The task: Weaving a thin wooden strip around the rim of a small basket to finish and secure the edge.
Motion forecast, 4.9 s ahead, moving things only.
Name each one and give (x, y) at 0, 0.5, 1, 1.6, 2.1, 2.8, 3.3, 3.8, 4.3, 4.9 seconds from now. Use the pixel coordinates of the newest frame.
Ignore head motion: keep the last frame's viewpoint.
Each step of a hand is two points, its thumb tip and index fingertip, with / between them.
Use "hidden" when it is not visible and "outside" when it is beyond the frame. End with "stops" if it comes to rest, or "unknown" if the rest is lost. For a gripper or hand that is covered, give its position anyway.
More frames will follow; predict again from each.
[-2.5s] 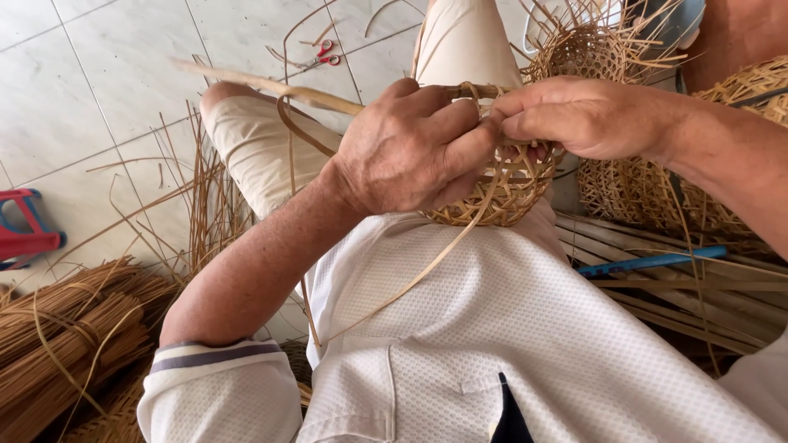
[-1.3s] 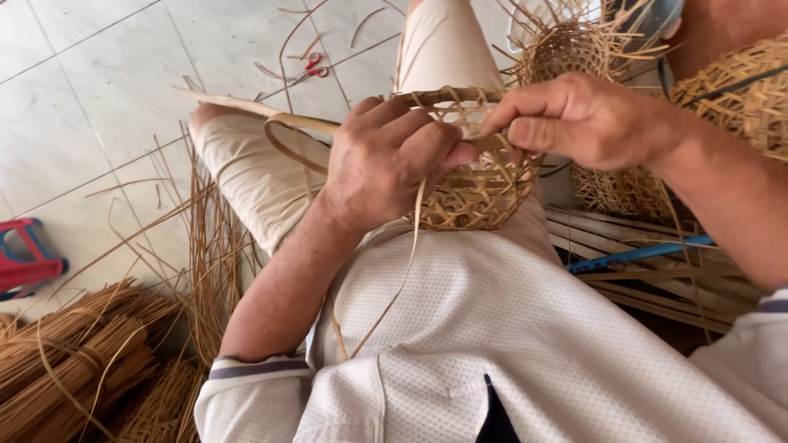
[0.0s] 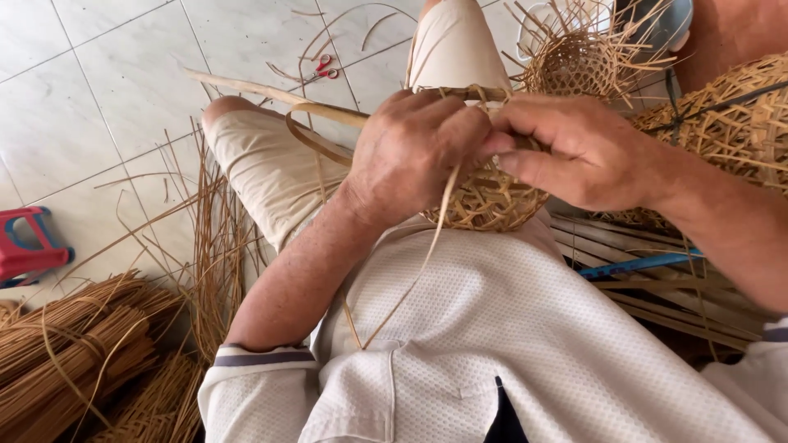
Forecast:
small open-weave bamboo basket: (486, 172) (477, 169) (470, 137) (484, 144) (474, 142) (464, 130) (467, 120) (468, 119) (474, 121) (475, 122)
thin bamboo binding strip: (396, 308) (404, 303) (395, 312) (444, 394) (436, 396) (401, 363) (437, 347) (438, 333) (439, 341) (435, 344)
wide bamboo rim strip: (295, 102) (277, 101) (269, 138) (264, 189) (287, 143) (311, 125) (292, 127) (297, 126) (303, 125) (305, 123)
left hand: (506, 137)/(463, 140) (491, 113)/(461, 104) (460, 117)/(425, 132) (511, 230)/(472, 234) (527, 240)/(489, 239) (489, 193)/(446, 199) (493, 197)/(469, 222) (490, 197)/(471, 213) stops
right hand: (501, 162)/(493, 161) (499, 148)/(497, 139) (597, 80)/outside (586, 173)/(579, 96) (547, 170)/(511, 67) (547, 163)/(563, 116) (525, 217)/(546, 178) (540, 198)/(557, 178) (534, 213)/(551, 186) (540, 201)/(545, 186)

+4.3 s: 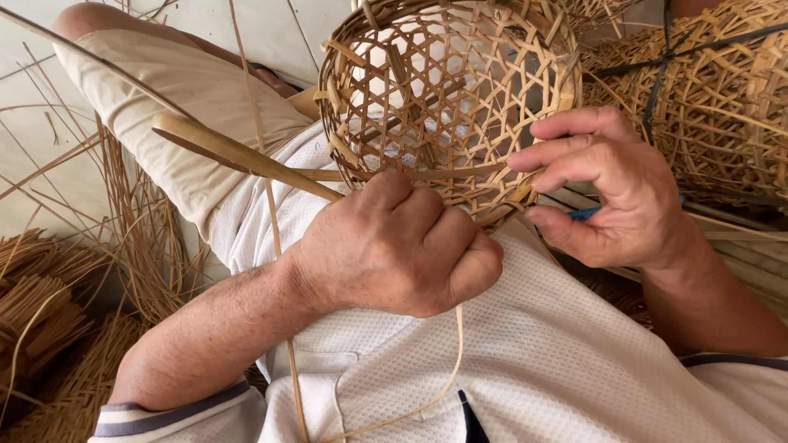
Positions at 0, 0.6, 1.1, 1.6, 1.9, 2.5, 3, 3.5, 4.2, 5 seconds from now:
small open-weave bamboo basket: (449, 105) (451, 105) (439, 93) (442, 124) (432, 120) (416, 165) (429, 167) (432, 120) (430, 118) (437, 117)
thin bamboo binding strip: (412, 412) (408, 413) (391, 413) (309, 362) (308, 354) (309, 325) (312, 359) (345, 418) (340, 417) (355, 429)
wide bamboo rim strip: (203, 129) (205, 125) (193, 112) (186, 85) (162, 72) (162, 89) (74, 140) (122, 153) (179, 180) (204, 170)
left hand: (475, 214)/(451, 243) (476, 207)/(451, 237) (480, 195)/(451, 220) (450, 149)/(399, 152) (448, 147)/(393, 147) (448, 108)/(399, 122) (434, 138)/(397, 134) (439, 227)/(441, 187) (435, 275)/(450, 233) (431, 290)/(428, 281)
right hand: (521, 216)/(543, 187) (528, 200)/(535, 183) (524, 201)/(527, 170) (517, 158)/(535, 130) (490, 163)/(523, 131) (447, 134)/(469, 143) (466, 144)/(480, 147) (462, 225)/(453, 168) (443, 237)/(462, 186) (435, 221)/(435, 154)

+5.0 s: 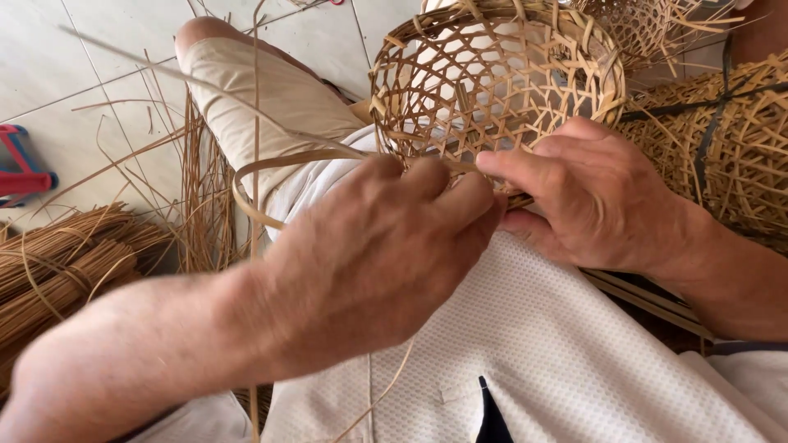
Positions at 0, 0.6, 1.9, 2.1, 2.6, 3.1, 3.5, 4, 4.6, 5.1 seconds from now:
thin bamboo binding strip: (384, 391) (337, 358) (363, 357) (363, 356) (355, 349) (335, 340) (321, 312) (324, 308) (334, 324) (340, 333)
wide bamboo rim strip: (277, 126) (224, 109) (466, 67) (477, 70) (487, 63) (489, 60) (499, 52) (505, 55) (431, 63) (450, 44)
left hand: (472, 266)/(470, 258) (384, 179)/(422, 187) (465, 216)/(449, 187) (460, 205)/(451, 186) (468, 184)/(452, 184) (461, 201)/(452, 180) (449, 198)/(469, 164) (464, 190)/(469, 161) (439, 173)/(459, 147) (469, 170)/(455, 150)
right hand: (479, 208)/(489, 136) (489, 231)/(501, 183) (475, 227)/(496, 151) (473, 227)/(488, 151) (472, 219)/(471, 148) (466, 220)/(461, 161) (459, 221)/(454, 163) (463, 214)/(466, 171) (476, 218)/(494, 178) (491, 216)/(512, 166)

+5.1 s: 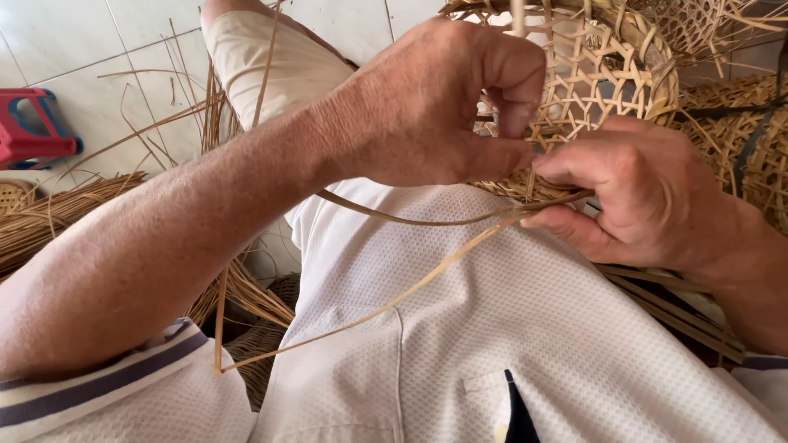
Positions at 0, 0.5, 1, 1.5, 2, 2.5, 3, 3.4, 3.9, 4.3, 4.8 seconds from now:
small open-weave bamboo basket: (560, 96) (574, 105) (571, 97) (570, 99) (566, 98) (567, 100) (563, 99) (550, 98) (546, 98) stops
thin bamboo binding strip: (363, 320) (352, 300) (355, 290) (352, 279) (356, 301) (353, 302) (358, 306) (359, 310) (354, 314) (353, 309) (356, 306)
wide bamboo rim strip: (518, 25) (547, 105) (542, 96) (534, 17) outside (580, 57) (566, 55) (570, 41) (563, 18) (547, 9) (541, 10)
left hand: (519, 163)/(509, 139) (542, 120)/(547, 111) (516, 104)/(543, 95) (477, 124)/(522, 102) (501, 141)/(489, 108) (520, 140)/(502, 163) (538, 144)/(544, 154) (535, 143)/(514, 170) (532, 137)/(527, 169) (523, 138)/(501, 171) (536, 136)/(501, 169)
right hand: (528, 213)/(560, 163) (521, 213)/(524, 126) (522, 208)/(528, 117) (514, 208)/(521, 129) (511, 212)/(516, 146) (507, 215)/(502, 137) (517, 214)/(505, 137) (520, 212)/(516, 137) (518, 210)/(514, 130) (518, 203)/(510, 129) (521, 199)/(545, 155)

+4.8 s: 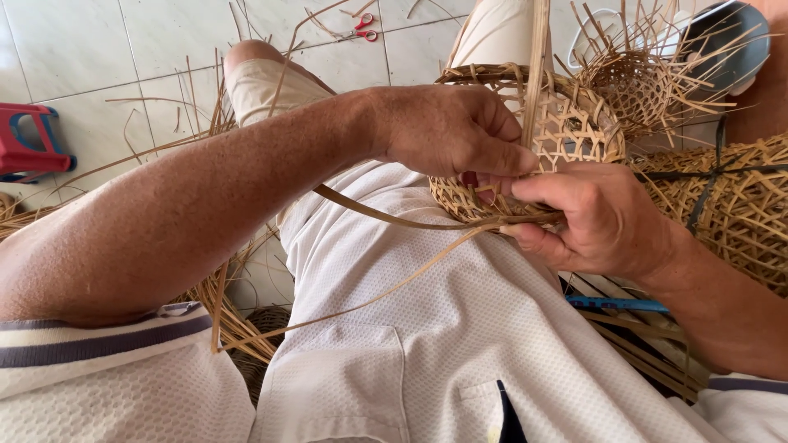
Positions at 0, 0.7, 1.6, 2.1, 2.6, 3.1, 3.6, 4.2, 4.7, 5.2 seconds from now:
small open-weave bamboo basket: (532, 144) (531, 141) (533, 136) (532, 136) (533, 136) (539, 134) (543, 134) (538, 135) (543, 130) (542, 129)
thin bamboo binding strip: (357, 308) (364, 296) (370, 303) (370, 302) (368, 301) (371, 304) (374, 308) (380, 320) (347, 54) (370, 65)
wide bamboo rim strip: (536, 74) (535, 78) (547, 76) (538, 76) (502, 80) (491, 74) (453, 62) (439, 81) (468, 91) (465, 89)
left hand: (527, 169)/(496, 195) (531, 164)/(493, 189) (533, 164)/(506, 176) (526, 166)/(504, 159) (473, 184)/(506, 186) (493, 178)/(479, 171) (490, 181)/(474, 166) (505, 191)/(504, 189) (503, 192)/(498, 174) (493, 180)/(504, 158)
right hand: (510, 224)/(532, 187) (507, 222)/(512, 204) (508, 221)/(516, 180) (507, 220)/(513, 197) (510, 216)/(514, 201) (512, 215)/(518, 205) (510, 218)/(516, 208) (512, 221)/(513, 205) (522, 207)/(521, 188) (519, 195)/(533, 189)

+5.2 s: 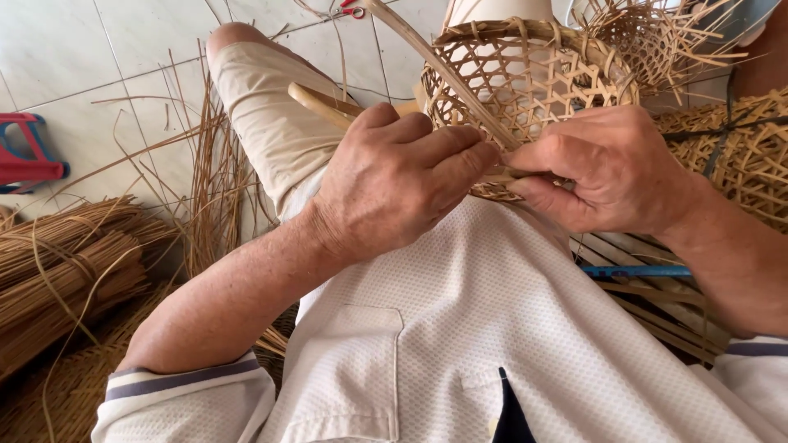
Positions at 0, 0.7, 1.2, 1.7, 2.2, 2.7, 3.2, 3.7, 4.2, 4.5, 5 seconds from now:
small open-weave bamboo basket: (527, 107) (528, 109) (524, 112) (529, 112) (540, 108) (546, 113) (548, 111) (540, 111) (530, 111) stops
thin bamboo binding strip: (339, 55) (321, 58) (390, 213) (395, 200) (394, 219) (399, 217) (389, 220) (363, 225) (363, 226) (377, 225) (352, 231)
wide bamboo rim strip: (443, 71) (439, 73) (436, 73) (358, 44) (351, 62) (362, 61) (361, 54) (362, 62) (319, 56) (345, 59) (295, 71)
left hand: (479, 167)/(488, 143) (469, 178)/(486, 156) (472, 161)/(474, 148) (468, 177)/(502, 124) (499, 167)/(508, 144) (497, 167)/(502, 143) (490, 177)/(492, 160) (491, 163)/(500, 133) (511, 140)/(525, 114) (501, 146)/(521, 123) (477, 140)/(497, 138)
right hand: (510, 179)/(524, 171) (514, 185)/(520, 174) (514, 183)/(515, 165) (530, 186)/(530, 169) (539, 188)/(545, 170) (537, 189)/(541, 172) (534, 190)/(541, 176) (544, 180)/(548, 143) (555, 158)/(554, 131) (559, 166)/(552, 128) (544, 147)/(533, 120)

